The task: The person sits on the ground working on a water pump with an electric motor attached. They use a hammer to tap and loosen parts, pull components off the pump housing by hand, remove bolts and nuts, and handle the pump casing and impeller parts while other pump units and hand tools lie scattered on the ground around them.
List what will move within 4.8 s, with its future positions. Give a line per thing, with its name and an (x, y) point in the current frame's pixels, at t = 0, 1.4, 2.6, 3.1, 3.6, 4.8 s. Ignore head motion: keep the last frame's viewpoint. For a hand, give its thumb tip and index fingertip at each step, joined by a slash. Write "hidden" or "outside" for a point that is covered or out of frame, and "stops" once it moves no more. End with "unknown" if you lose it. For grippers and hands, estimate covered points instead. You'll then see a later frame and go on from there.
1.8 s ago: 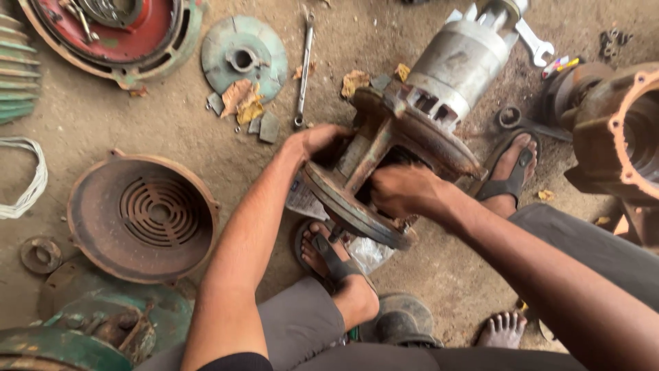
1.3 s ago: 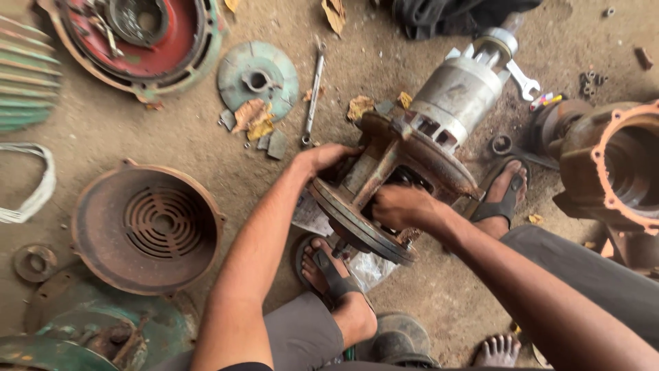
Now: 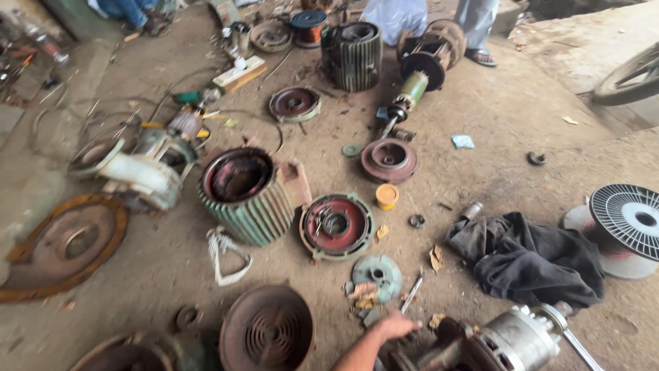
rusty pump bracket with silver motor rotor: (484, 350) (488, 361) hidden hidden outside (493, 358)
left hand: (432, 324)/(418, 325) outside/(460, 368) unknown
right hand: outside/(418, 369) outside/(499, 361) unknown

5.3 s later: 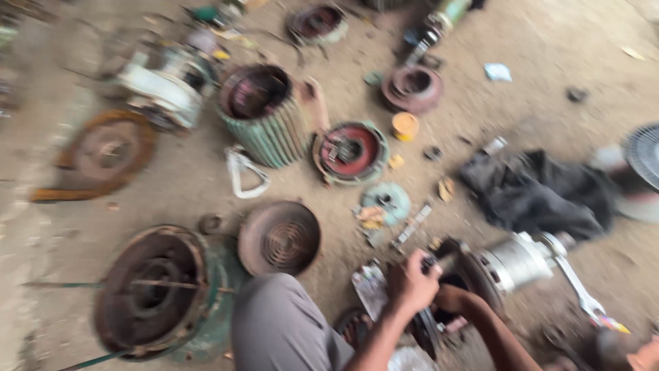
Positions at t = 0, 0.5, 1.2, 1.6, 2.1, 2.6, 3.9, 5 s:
small dark metal fitting: (428, 265) (429, 263) (448, 271) (435, 252) hidden hidden hidden hidden
left hand: (437, 266)/(426, 259) (441, 267)/(430, 258) (458, 275)/(449, 265) (442, 270)/(435, 245) (425, 292)/(425, 250) (425, 295)/(425, 250) (436, 292)/(428, 261) (434, 302)/(437, 300)
right hand: (425, 302)/(421, 305) (424, 303)/(424, 306) (443, 287)/(447, 279) (474, 320)/(475, 313) (476, 317)/(474, 305) (468, 341)/(462, 329) (470, 334)/(462, 324) (476, 320)/(467, 305)

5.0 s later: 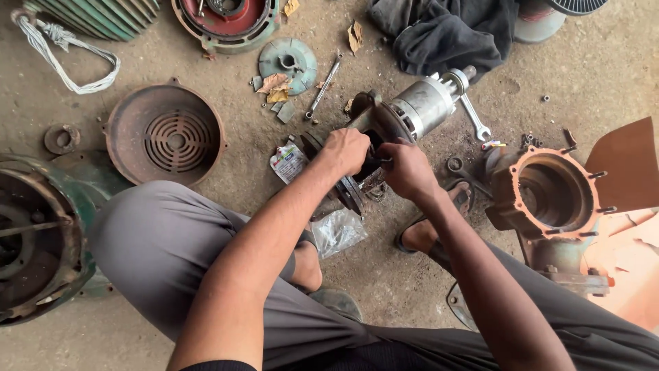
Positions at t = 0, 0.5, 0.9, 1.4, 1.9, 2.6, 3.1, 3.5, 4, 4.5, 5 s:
left hand: (349, 159)/(352, 156) (348, 161)/(350, 150) (352, 164)/(358, 155) (350, 116)/(348, 111) (340, 124)/(332, 129) (345, 129)/(344, 137) (348, 130)/(348, 144) (349, 134)/(353, 154) stops
right hand: (387, 165)/(378, 153) (375, 168)/(370, 159) (374, 176)/(372, 171) (368, 175)/(375, 180) (373, 177)/(370, 177) (372, 183)/(362, 183) (367, 197)/(368, 199) (367, 194)/(364, 191) (370, 191)/(360, 185) (366, 195)/(371, 204) (365, 199)/(367, 206)

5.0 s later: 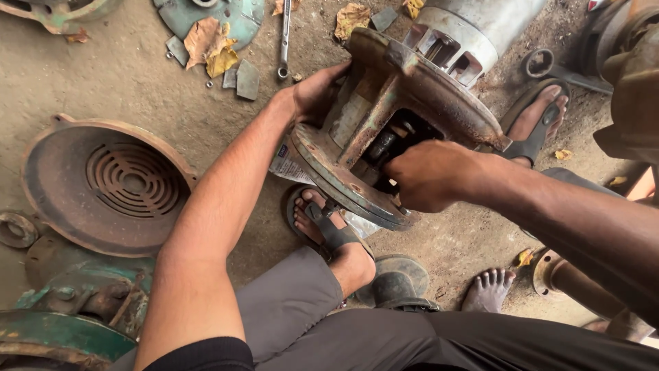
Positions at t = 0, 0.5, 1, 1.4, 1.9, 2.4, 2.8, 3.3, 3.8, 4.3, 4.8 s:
small dark metal fitting: hidden hidden hidden hidden hidden hidden hidden hidden (314, 71) (294, 75) (267, 80)
left hand: (349, 61)/(366, 81) (350, 62)/(368, 77) (350, 60)/(368, 82) (350, 60)/(368, 87) (346, 65)/(361, 87) (345, 63)/(376, 88) (345, 63)/(368, 92) (346, 64)/(365, 88) (320, 37)/(318, 53) (271, 59)/(269, 62) (280, 63)/(266, 60)
right hand: (414, 190)/(418, 193) (422, 185)/(425, 198) (421, 184)/(424, 193) (397, 200)/(408, 176) (395, 190)/(373, 157) (383, 177)/(372, 150) (397, 174)/(371, 144) (403, 185)/(377, 160) (394, 168)/(369, 149) (382, 144)/(378, 135) (391, 161)/(370, 134)

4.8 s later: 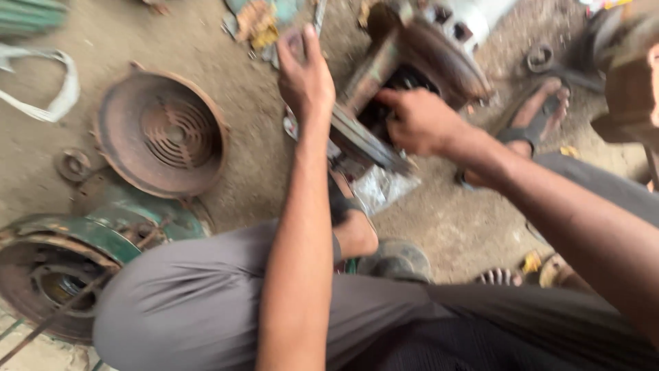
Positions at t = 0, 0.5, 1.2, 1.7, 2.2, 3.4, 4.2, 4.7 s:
small dark metal fitting: (299, 46) (314, 53) (330, 51) (333, 52) (312, 63) hidden (343, 62) (346, 61)
left hand: (311, 30)/(300, 33) (325, 36)/(314, 36) (344, 42)/(339, 40) (343, 41)/(337, 40) (321, 43)/(322, 41) (356, 54)/(345, 49) (358, 55)/(350, 57) (359, 56)/(351, 58)
right hand: (396, 121)/(380, 100) (399, 139)/(418, 94) (391, 131)/(404, 93) (386, 119)/(381, 101) (344, 137)/(351, 135) (375, 126)/(380, 121) (382, 122)/(393, 111) (391, 122)/(393, 108)

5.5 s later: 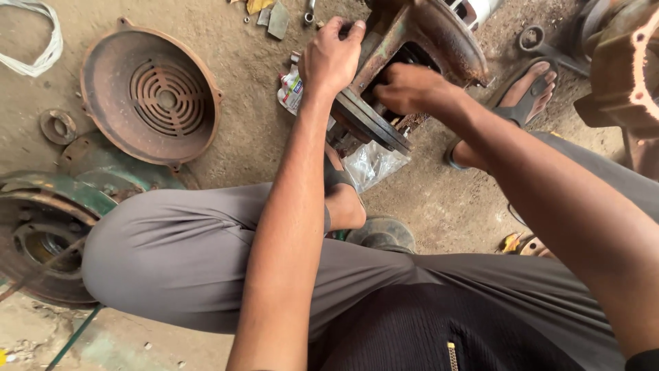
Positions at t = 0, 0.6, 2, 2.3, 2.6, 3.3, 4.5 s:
small dark metal fitting: (346, 30) (348, 34) (342, 15) (340, 15) (342, 15) (344, 15) (340, 20)
left hand: (359, 24)/(344, 24) (364, 27)/(351, 31) (359, 9)/(337, 5) (359, 10)/(341, 7) (359, 11)/(346, 9) (365, 13)/(349, 5) (359, 17)/(343, 15)
right hand: (378, 89)/(389, 91) (370, 93)/(383, 93) (341, 64)/(345, 68) (365, 64)/(363, 60) (352, 66)/(347, 53) (362, 78)/(355, 59) (379, 90)/(369, 76)

